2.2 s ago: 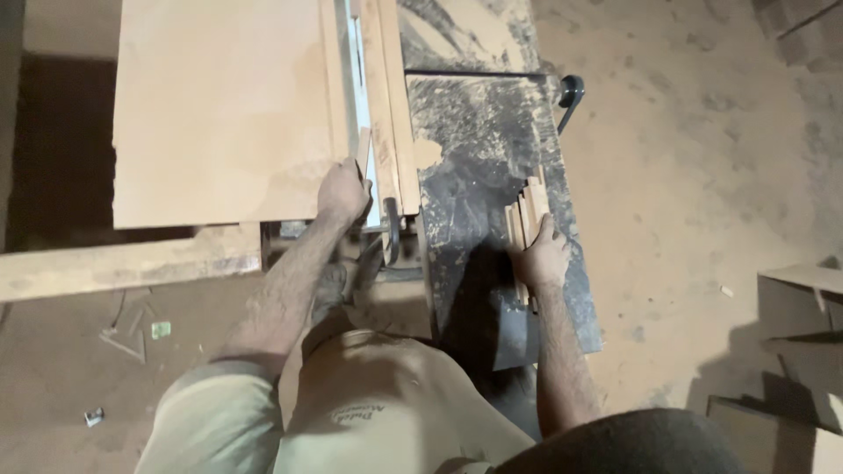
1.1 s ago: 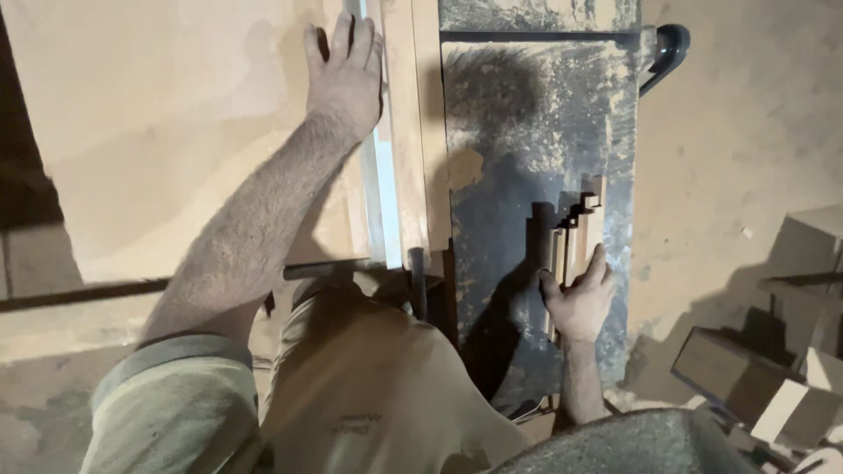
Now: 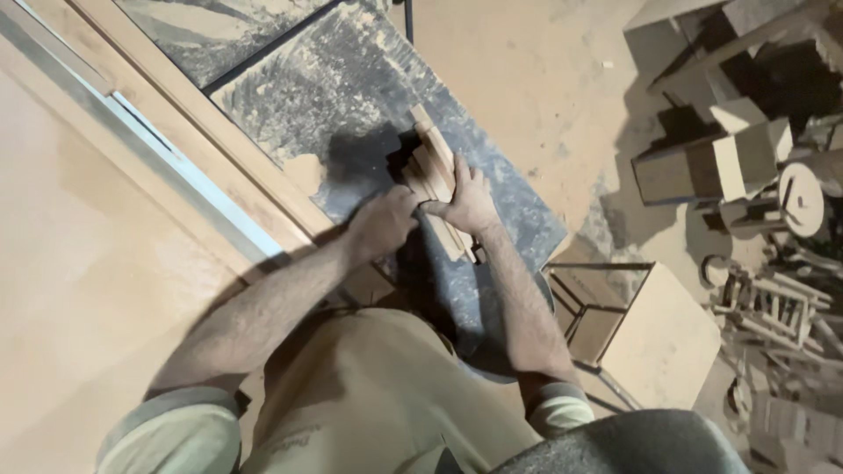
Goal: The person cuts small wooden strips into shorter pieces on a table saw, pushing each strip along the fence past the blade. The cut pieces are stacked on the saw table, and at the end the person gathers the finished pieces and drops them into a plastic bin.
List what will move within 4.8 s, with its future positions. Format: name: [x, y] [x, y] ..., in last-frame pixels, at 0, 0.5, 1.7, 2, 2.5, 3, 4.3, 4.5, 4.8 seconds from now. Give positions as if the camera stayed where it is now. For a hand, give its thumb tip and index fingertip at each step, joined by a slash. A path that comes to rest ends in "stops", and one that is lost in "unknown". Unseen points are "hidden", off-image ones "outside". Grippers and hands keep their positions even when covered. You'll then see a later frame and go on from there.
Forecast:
bundle of wooden strips: [441, 187] [443, 183] [432, 185] [433, 181] [435, 180] [440, 187] [435, 178] [430, 168] [431, 165]
thin wooden strip: [432, 219] [413, 212] [358, 216] [269, 250] [250, 211] [164, 129] [71, 49] hidden hidden
thin wooden strip: hidden hidden hidden hidden hidden hidden [363, 172] [225, 210] [242, 210]
left hand: [411, 222]/[411, 195] [420, 248]/[414, 215] [359, 252]/[340, 226] [269, 224]/[258, 220] [267, 217]/[239, 186] [197, 153]/[167, 122] [329, 199]/[323, 191] [236, 211]/[218, 216] [251, 202]/[235, 211]
right hand: [425, 209]/[461, 149] [430, 212]/[452, 149] [424, 222]/[443, 159] [422, 217]/[441, 150] [426, 214]/[443, 151] [435, 227]/[451, 163] [422, 219]/[449, 157] [415, 211]/[442, 151] [413, 202]/[440, 141]

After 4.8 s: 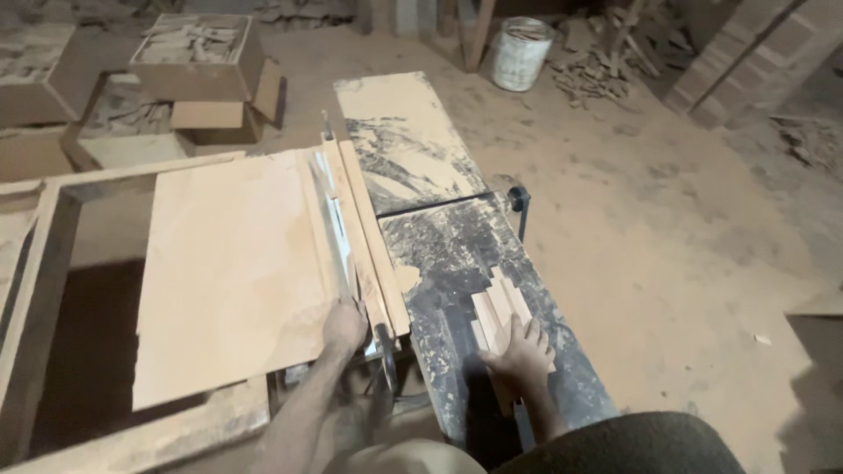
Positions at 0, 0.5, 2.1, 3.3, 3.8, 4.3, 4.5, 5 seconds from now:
bundle of wooden strips: [504, 329] [510, 333] [514, 345] [519, 320] [521, 321] [527, 330] [526, 331] [527, 338]
thin wooden strip: [354, 292] [356, 301] hidden [324, 185] hidden hidden hidden hidden
thin wooden strip: hidden hidden hidden [338, 301] [361, 306] [351, 263] [346, 247] [334, 201]
right hand: [478, 353]/[518, 313] [482, 355]/[518, 314] [492, 371]/[535, 332] [498, 346]/[532, 305] [499, 345]/[533, 305] [506, 357]/[539, 316] [507, 362]/[541, 319] [505, 368]/[542, 326]

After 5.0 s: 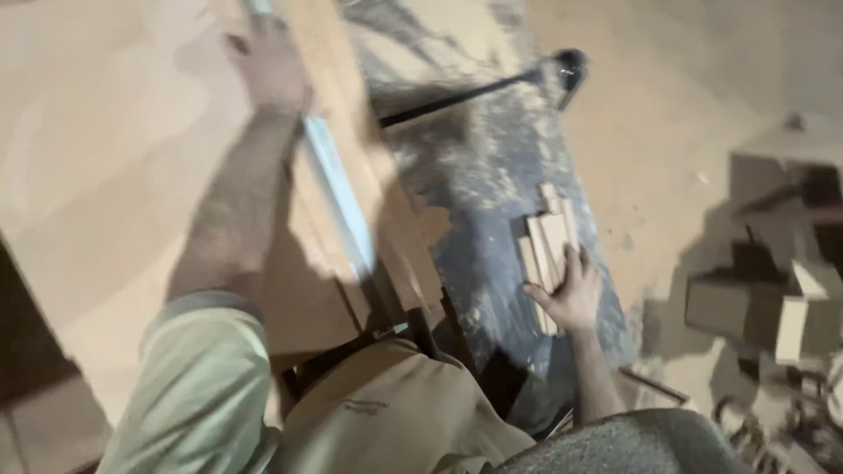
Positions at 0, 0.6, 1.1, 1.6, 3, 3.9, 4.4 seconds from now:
bundle of wooden strips: [552, 259] [561, 236] [567, 238] [529, 249] [528, 267] [542, 249] [526, 261]
thin wooden strip: hidden [536, 289] [396, 265] [372, 249] [293, 51] [302, 80] hidden
thin wooden strip: hidden hidden hidden hidden hidden [498, 289] [427, 307]
left hand: [293, 46]/[279, 15] [523, 276]/[532, 270] [400, 259]/[383, 247] [367, 237]/[359, 220] [297, 7]/outside [510, 293]/[501, 270] [436, 317]/[429, 286]
right hand: [525, 290]/[570, 246] [542, 256]/[581, 223] [545, 254]/[581, 221] [509, 274]/[539, 237] [509, 293]/[544, 262] [510, 277]/[556, 239] [508, 291]/[539, 258]

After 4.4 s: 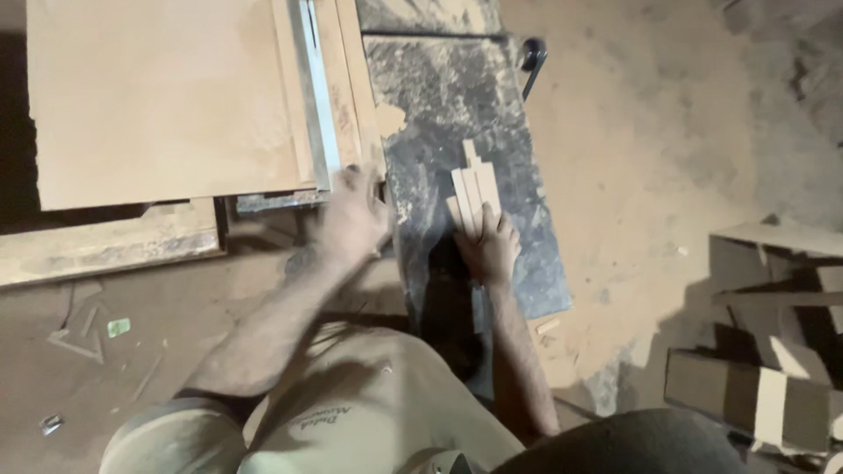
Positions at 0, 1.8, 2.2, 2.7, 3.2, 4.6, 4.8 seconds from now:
bundle of wooden strips: [476, 204] [465, 218] [470, 211] [469, 204] [474, 201] [481, 216] [482, 214]
thin wooden strip: [369, 198] hidden outside hidden hidden hidden hidden
thin wooden strip: hidden hidden [436, 235] [345, 135] [334, 148] outside outside
right hand: [456, 233]/[487, 203] [454, 250]/[486, 224] [454, 241]/[488, 215] [451, 242]/[482, 204] [458, 234]/[484, 197] [462, 250]/[496, 216] [468, 241]/[497, 213]

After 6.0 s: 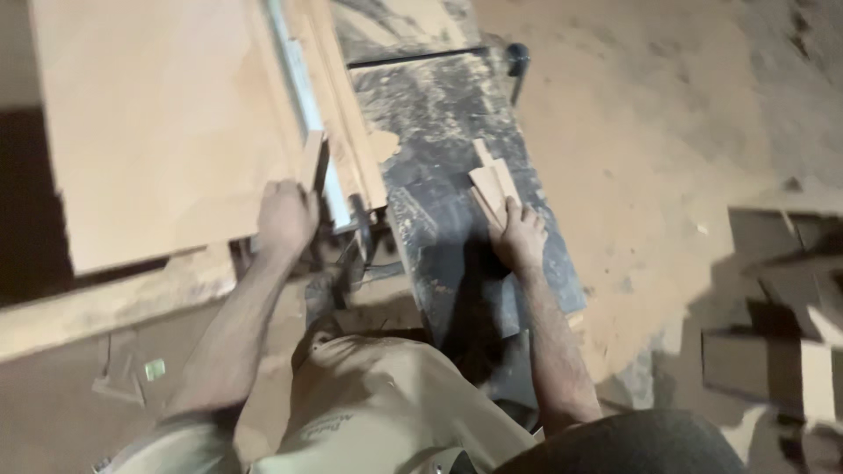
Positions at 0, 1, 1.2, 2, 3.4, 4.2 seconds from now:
bundle of wooden strips: [498, 195] [505, 208] [505, 211] [484, 211] [481, 200] [486, 202]
thin wooden strip: [311, 171] [315, 117] [310, 100] outside hidden hidden
thin wooden strip: hidden hidden hidden hidden [308, 175] [324, 147]
left hand: [316, 194]/[302, 196] [326, 146]/[315, 111] [319, 127]/[308, 93] [407, 147]/[409, 138] [303, 169]/[288, 146] [329, 169]/[320, 137]
right hand: [491, 225]/[510, 195] [501, 242]/[519, 214] [501, 241]/[520, 217] [472, 240]/[500, 224] [471, 240]/[482, 214] [478, 244]/[492, 219]

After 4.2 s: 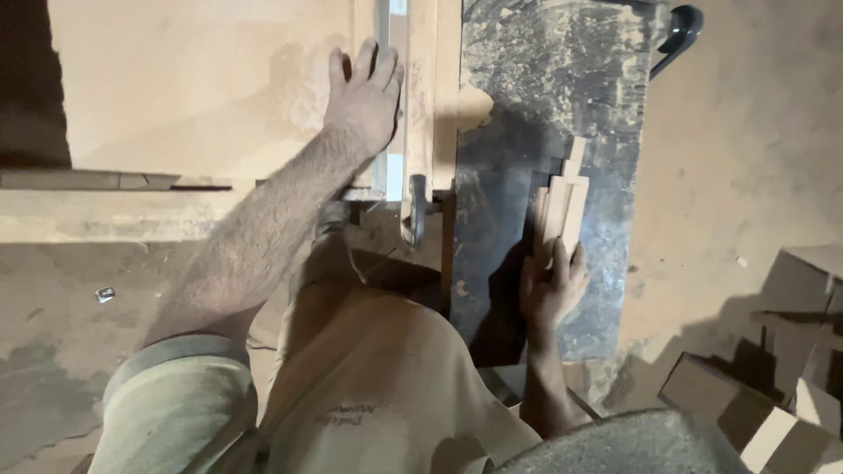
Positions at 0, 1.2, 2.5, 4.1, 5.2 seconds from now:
bundle of wooden strips: [560, 217] [554, 229] [562, 216] [574, 217] [572, 189]
thin wooden strip: [396, 84] outside hidden hidden hidden
thin wooden strip: hidden hidden [401, 93] outside hidden
thin wooden strip: hidden hidden hidden [542, 217] [404, 105]
left hand: [393, 111]/[395, 62] [519, 104]/[524, 109] [398, 109]/[404, 81] [534, 190]/[531, 193] [400, 118]/[398, 113]
right hand: [530, 259]/[559, 240] [513, 279]/[552, 251] [537, 260]/[570, 238] [557, 252]/[584, 243] [558, 217]/[576, 199]

